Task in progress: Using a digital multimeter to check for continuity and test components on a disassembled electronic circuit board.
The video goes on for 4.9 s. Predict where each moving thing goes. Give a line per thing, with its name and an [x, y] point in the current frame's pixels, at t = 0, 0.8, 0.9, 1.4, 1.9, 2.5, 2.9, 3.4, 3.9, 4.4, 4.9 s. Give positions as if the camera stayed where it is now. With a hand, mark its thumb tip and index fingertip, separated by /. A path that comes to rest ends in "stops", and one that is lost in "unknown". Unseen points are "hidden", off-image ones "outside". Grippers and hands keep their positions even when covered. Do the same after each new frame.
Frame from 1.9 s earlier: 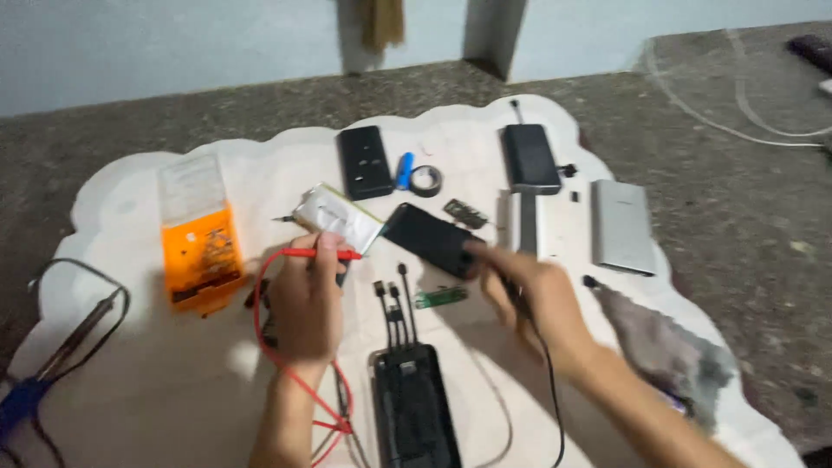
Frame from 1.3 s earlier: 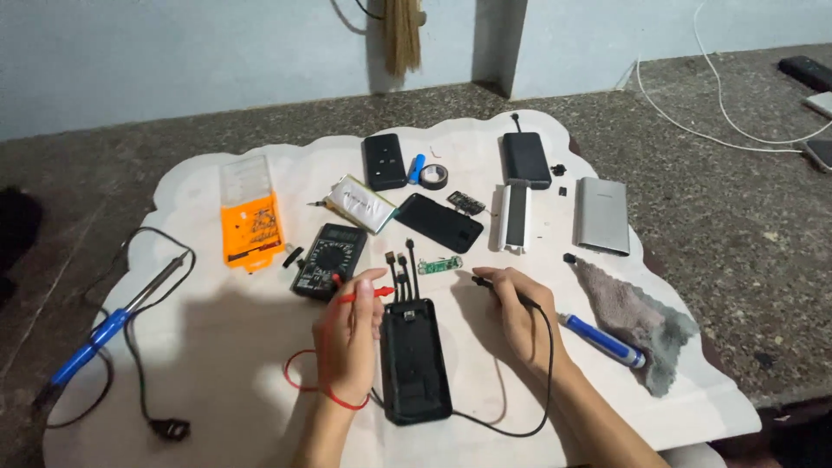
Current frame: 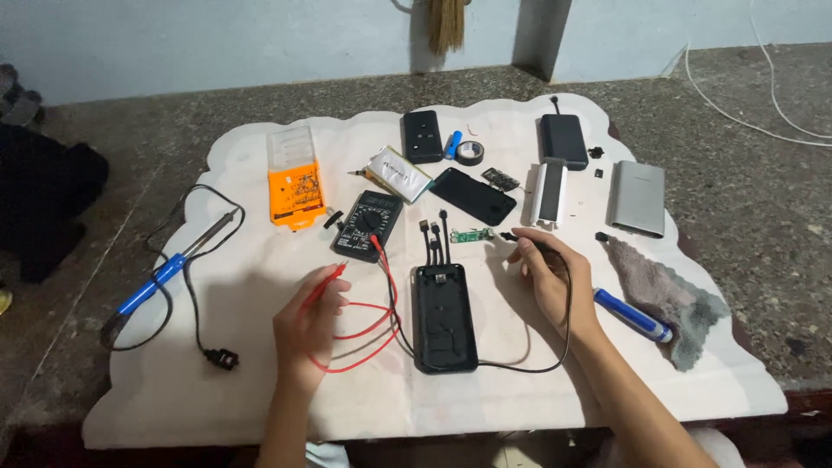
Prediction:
red multimeter probe: [325, 283] [355, 304] stops
black multimeter probe: [523, 241] [525, 234] [528, 230] [517, 248] [527, 257] stops
silver pouch battery: [398, 174] [398, 174] [398, 174] [398, 174] [394, 174] [418, 159] [459, 210] [469, 222] [474, 231] stops
blue-handled screwdriver: [630, 315] [630, 315] [630, 315] [630, 315] [609, 292] [625, 279] [555, 222] [548, 227] [553, 217] stops
left hand: [332, 286]/[341, 279] [308, 308]/[318, 275] [283, 274]/[296, 250] [366, 217]/[358, 213] [426, 180]/[372, 206] [413, 179]/[394, 165] [449, 230]/[432, 215] [458, 247]/[442, 227] [465, 253]/[447, 231] [463, 258]/[446, 233] [463, 262]/[442, 236]
right hand: [521, 240]/[510, 234] [557, 231]/[537, 225] [554, 230]/[543, 222] [547, 316]/[529, 236] [599, 289]/[599, 282] [618, 289]/[614, 258] [548, 243]/[541, 206] [542, 244]/[532, 211] [552, 237]/[538, 205] [553, 237]/[540, 209] [553, 236]/[539, 212]

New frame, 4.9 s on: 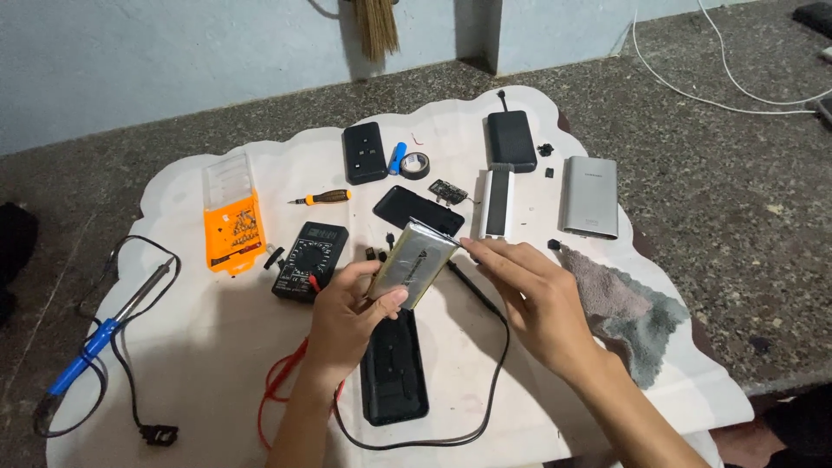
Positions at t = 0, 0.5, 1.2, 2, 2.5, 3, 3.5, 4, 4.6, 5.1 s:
red multimeter probe: [301, 348] [301, 348] [301, 348] [301, 348] [301, 348] [301, 348] hidden hidden [248, 340] [346, 282]
black multimeter probe: [473, 286] [473, 286] [473, 286] [473, 286] [473, 286] [473, 286] [473, 286] [482, 277] [498, 298] [501, 300]
silver pouch battery: [413, 264] [414, 265] [366, 233] [293, 194] [285, 186] stops
blue-handled screwdriver: [471, 248] [472, 253] [479, 230] [549, 272] [552, 273] [557, 271] [540, 267] [552, 283] stops
left hand: [403, 293]/[383, 265] [405, 294]/[384, 266] [348, 274]/[340, 257] [287, 203]/[276, 205] [288, 191]/[257, 192] [305, 260]/[284, 239] [332, 362]/[322, 342] [319, 343]/[319, 324] [238, 369]/[245, 346] [350, 299]/[352, 270]
right hand: [481, 266]/[462, 243] [487, 272]/[465, 244] [477, 234]/[466, 228] [540, 277]/[541, 256] [540, 277]/[543, 257] [552, 284]/[560, 251] [493, 295]/[508, 281] [497, 294]/[501, 281] [503, 299]/[493, 280] [501, 274]/[487, 291]

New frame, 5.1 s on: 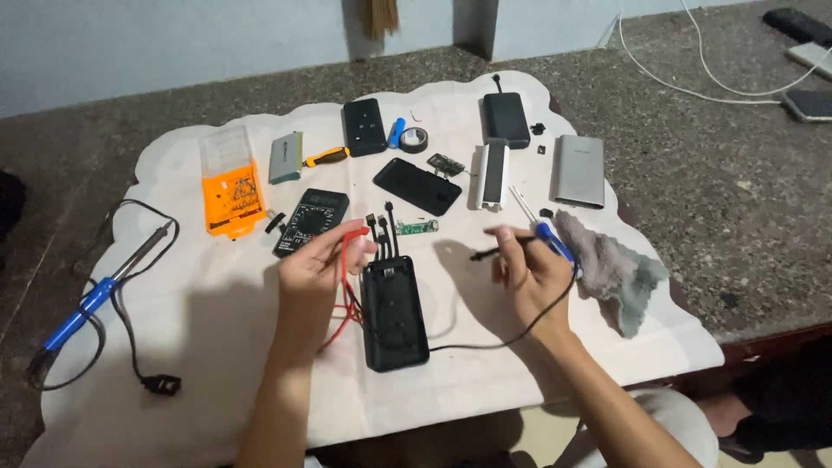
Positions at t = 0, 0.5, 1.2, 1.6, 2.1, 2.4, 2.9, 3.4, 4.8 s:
red multimeter probe: [354, 234] [376, 226] stops
black multimeter probe: [501, 248] [441, 212] [442, 215] [441, 215] [443, 215] [445, 213] stops
left hand: [359, 247]/[359, 222] [360, 213]/[368, 218] [359, 214]/[365, 216] [370, 222]/[373, 222] [374, 221]/[375, 219] [374, 219]/[377, 218] [376, 221]/[378, 221] [376, 219]/[379, 219] [370, 218]/[372, 218]
right hand: [501, 227]/[486, 245] [433, 199]/[425, 215] [442, 201]/[433, 218] [442, 203]/[433, 220] [444, 201]/[434, 217] [447, 201]/[438, 217] [441, 202]/[433, 219] [444, 198]/[433, 216] [446, 198]/[438, 213]

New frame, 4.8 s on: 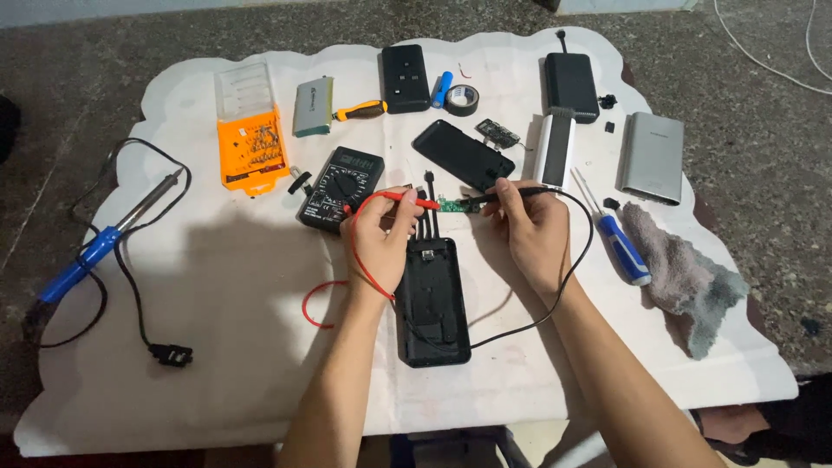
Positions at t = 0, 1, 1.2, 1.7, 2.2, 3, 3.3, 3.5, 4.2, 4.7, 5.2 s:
black multimeter probe: [504, 195] [501, 197] [496, 200] [488, 200] stops
right hand: [501, 180]/[487, 195] [495, 183]/[482, 198] [496, 184]/[482, 199] [485, 186]/[471, 201] [484, 186]/[472, 203] [486, 188]/[474, 196] stops

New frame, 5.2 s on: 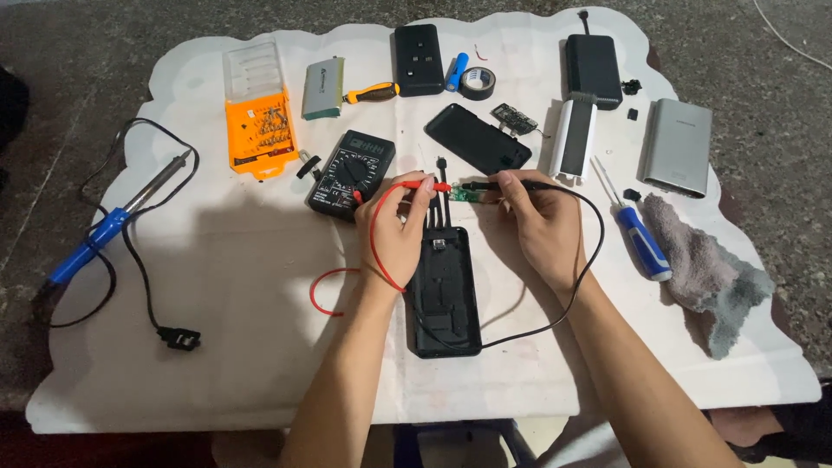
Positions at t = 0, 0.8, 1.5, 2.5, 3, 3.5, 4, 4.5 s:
red multimeter probe: [426, 186] [427, 185] [426, 186] [425, 186] [425, 187] [426, 185] [427, 186] [435, 223]
left hand: [427, 182]/[430, 178] [427, 181]/[430, 178] [427, 181]/[430, 179] [427, 182]/[428, 178] [426, 181]/[428, 180] [427, 182]/[428, 178] [427, 181]/[429, 178] [453, 196]/[459, 181]
right hand: [504, 171]/[491, 176] [504, 175]/[491, 182] [507, 173]/[492, 179] [501, 175]/[490, 180] [501, 174]/[488, 181] [502, 176]/[489, 181] [502, 173]/[490, 178] [490, 190]/[479, 171]

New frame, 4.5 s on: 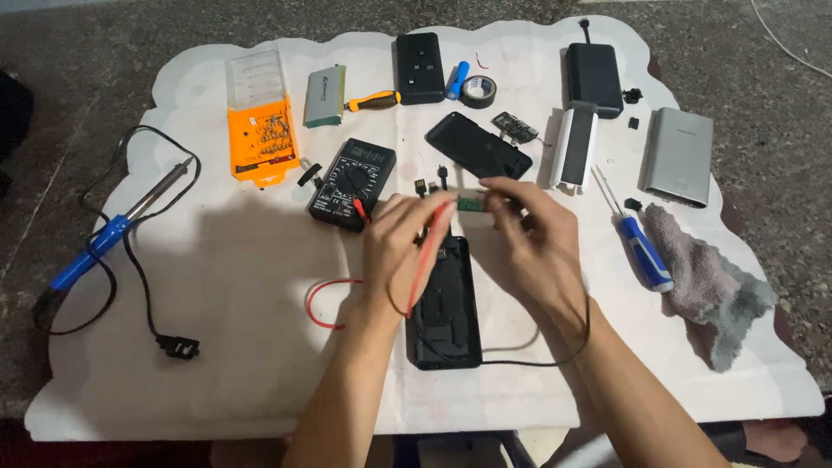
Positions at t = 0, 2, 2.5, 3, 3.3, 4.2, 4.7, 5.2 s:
red multimeter probe: [434, 234] [490, 219] [495, 218] [502, 212] [504, 206] [426, 180] stops
black multimeter probe: [515, 208] [514, 222] [516, 221] [527, 217] [525, 215] [515, 171] [504, 170] [506, 172]
right hand: [490, 201]/[479, 181] [478, 221]/[475, 204] [481, 221]/[477, 201] [486, 214]/[489, 188] [489, 212]/[491, 176] [521, 148]/[514, 173] [503, 151]/[497, 176] [504, 155]/[501, 177]

